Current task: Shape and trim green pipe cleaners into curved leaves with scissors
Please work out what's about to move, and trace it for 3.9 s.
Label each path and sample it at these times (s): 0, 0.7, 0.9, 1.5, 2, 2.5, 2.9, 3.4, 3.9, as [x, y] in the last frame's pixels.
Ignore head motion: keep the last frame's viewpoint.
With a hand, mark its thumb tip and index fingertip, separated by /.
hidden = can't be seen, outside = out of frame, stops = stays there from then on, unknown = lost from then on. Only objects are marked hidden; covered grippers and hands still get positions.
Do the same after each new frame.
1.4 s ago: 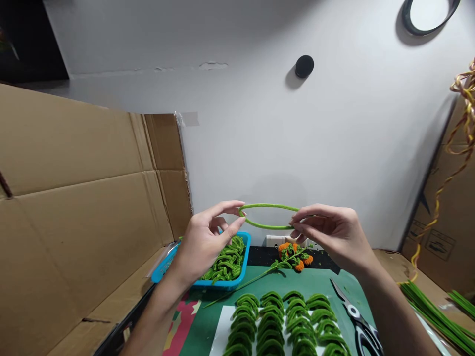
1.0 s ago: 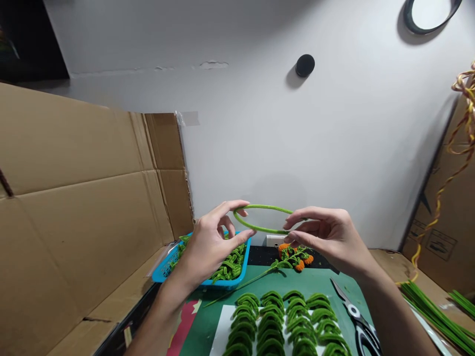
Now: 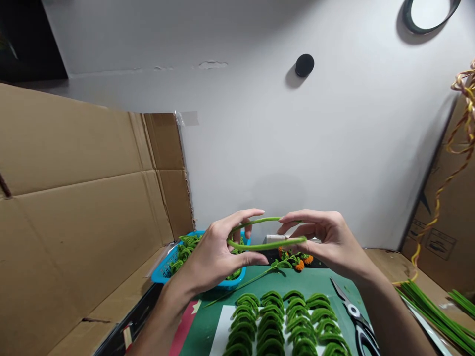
green pipe cleaner: [263, 233] [264, 230] [264, 230] [263, 232] [263, 229] [262, 230] [265, 229] [264, 227] [259, 224]
left hand: [271, 257]/[263, 215] [266, 243]/[263, 224] [266, 242]/[263, 226] [265, 237]/[262, 238] [260, 230]/[263, 239] [259, 231]/[261, 240] [260, 233]/[262, 241] [254, 228]/[259, 235] [253, 224]/[260, 227]
right hand: [286, 246]/[279, 224] [289, 236]/[279, 223] [288, 234]/[278, 224] [290, 229]/[280, 228] [288, 229]/[281, 226] [289, 225]/[287, 229] [286, 229]/[293, 227] [294, 226]/[292, 221] [293, 225]/[290, 223]

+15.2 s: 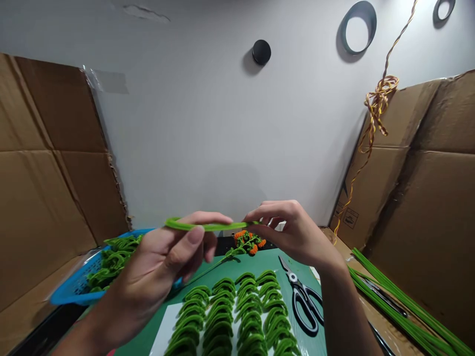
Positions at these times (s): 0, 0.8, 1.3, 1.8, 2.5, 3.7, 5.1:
green pipe cleaner: [212, 226] [212, 214] [215, 239] [216, 223] [213, 253] [205, 239] [204, 240]
right hand: [247, 230]/[240, 230] [248, 230]/[241, 228] [232, 284]/[233, 276] [221, 252]/[214, 258] [206, 291]/[218, 287] [212, 282]/[234, 290] [214, 282]/[240, 287]

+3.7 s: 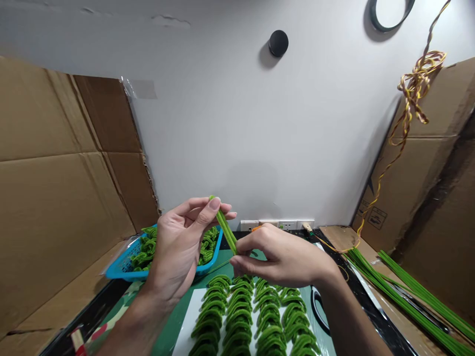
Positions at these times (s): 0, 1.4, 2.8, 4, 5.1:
green pipe cleaner: [226, 229] [225, 230] [215, 232] [253, 193] [235, 208]
left hand: [221, 201]/[216, 207] [218, 203]/[218, 202] [195, 195]/[195, 197] [179, 189]/[191, 192] [225, 216]/[232, 221]
right hand: [233, 269]/[253, 278] [235, 269]/[259, 276] [237, 269]/[257, 278] [269, 232]/[280, 251] [249, 247]/[266, 261]

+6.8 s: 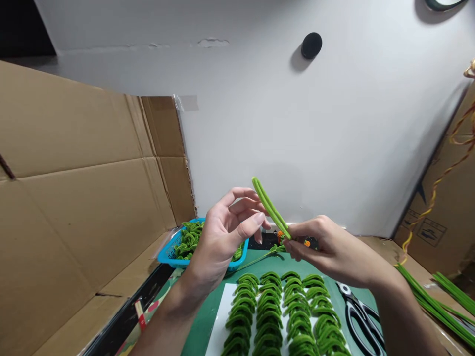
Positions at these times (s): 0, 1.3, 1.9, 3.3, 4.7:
green pipe cleaner: [272, 210] [267, 221] [265, 219] [258, 212] [246, 211]
left hand: [268, 216]/[261, 202] [242, 202]/[240, 191] [227, 195]/[228, 187] [273, 217]/[279, 212] [240, 194]/[254, 208]
right hand: [284, 246]/[301, 261] [284, 248]/[304, 264] [285, 247]/[304, 264] [279, 240]/[288, 256] [281, 231]/[287, 236]

